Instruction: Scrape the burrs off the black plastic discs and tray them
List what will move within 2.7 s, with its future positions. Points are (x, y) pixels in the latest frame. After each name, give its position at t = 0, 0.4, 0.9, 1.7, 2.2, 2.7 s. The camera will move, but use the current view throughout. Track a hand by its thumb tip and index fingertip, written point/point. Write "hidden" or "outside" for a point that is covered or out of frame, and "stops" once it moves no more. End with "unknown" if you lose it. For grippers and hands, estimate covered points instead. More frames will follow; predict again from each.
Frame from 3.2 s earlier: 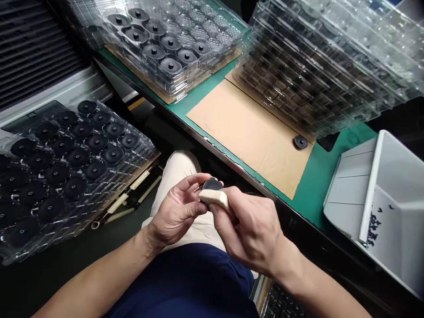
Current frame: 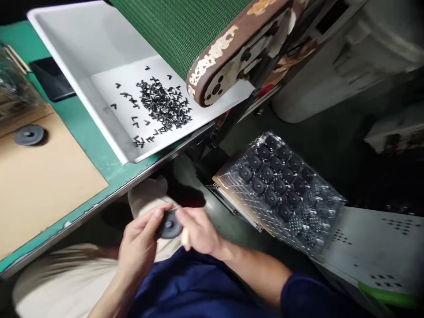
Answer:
black plastic disc: (170, 224) (203, 211) (215, 201) (312, 223) (246, 228) (245, 218)
cream scraper tool: (186, 238) (225, 225) (229, 218) hidden hidden hidden
left hand: (164, 211)/(171, 204) (195, 215)/(200, 195) (212, 204)/(210, 197) (223, 209)/(215, 206) (246, 255)/(239, 202) (238, 234)/(232, 198)
right hand: (182, 204)/(169, 222) (221, 195)/(209, 222) (226, 197)/(225, 206) (317, 218)/(310, 219) (274, 244)/(252, 232) (270, 221)/(254, 214)

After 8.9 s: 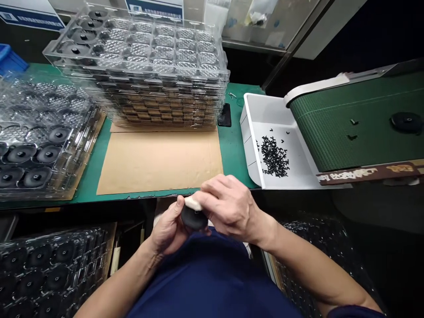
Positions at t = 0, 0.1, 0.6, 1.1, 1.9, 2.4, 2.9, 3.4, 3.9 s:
cream scraper tool: (194, 204) (206, 194) (197, 190) (182, 205) (191, 211) (190, 197) (190, 198) (183, 188) (176, 206)
black plastic disc: (195, 217) (192, 204) (188, 201) (187, 215) (176, 201) (184, 209) (184, 195) (178, 201) (186, 218)
left hand: (184, 195)/(200, 198) (180, 194)/(192, 188) (175, 196)/(187, 187) (175, 196)/(196, 197) (167, 210)/(167, 183) (170, 203)/(184, 188) (182, 208)/(174, 181) (169, 210)/(169, 177) (174, 211)/(186, 195)
right hand: (202, 206)/(199, 201) (205, 200)/(208, 202) (197, 203)/(198, 201) (190, 208)/(186, 200) (194, 209)/(202, 216) (194, 204)/(199, 205) (191, 203)/(196, 210) (189, 192)/(196, 197) (192, 201)/(190, 203)

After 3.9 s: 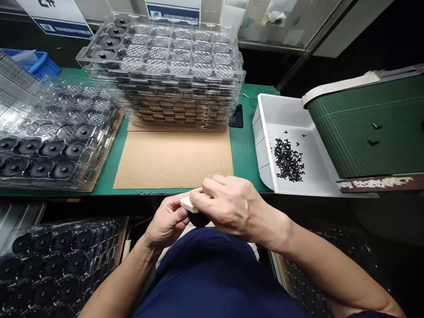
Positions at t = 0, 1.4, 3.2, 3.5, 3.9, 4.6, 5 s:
cream scraper tool: (189, 203) hidden hidden outside (301, 250) (232, 154) (232, 154)
black plastic disc: (198, 216) (195, 215) outside (375, 311) hidden hidden hidden
left hand: (187, 208)/(198, 193) (188, 211)/(198, 195) (286, 228)/(268, 218) (274, 218)/(263, 214) (255, 212)/(248, 210) (174, 151)/(174, 146) (174, 152)/(174, 143)
right hand: (205, 199)/(202, 201) (201, 215)/(207, 234) outside (389, 308)/(379, 316) (308, 240)/(297, 243) (234, 127)/(239, 126) (234, 115)/(240, 114)

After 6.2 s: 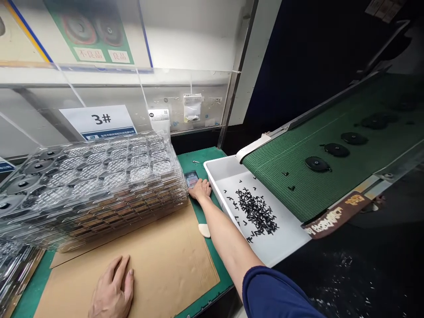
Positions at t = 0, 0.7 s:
left hand: (129, 271)/(130, 254) (129, 278)/(132, 262)
right hand: (192, 186)/(198, 182) (193, 217)/(197, 208)

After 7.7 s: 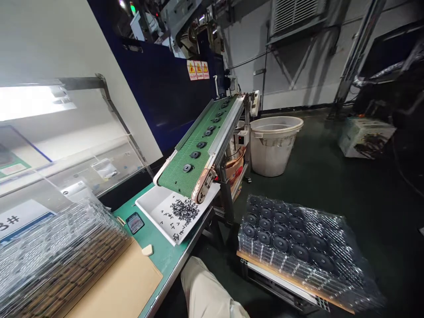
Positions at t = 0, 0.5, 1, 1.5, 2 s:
black plastic disc: (201, 144) (201, 144) (201, 144) (204, 136) (193, 139)

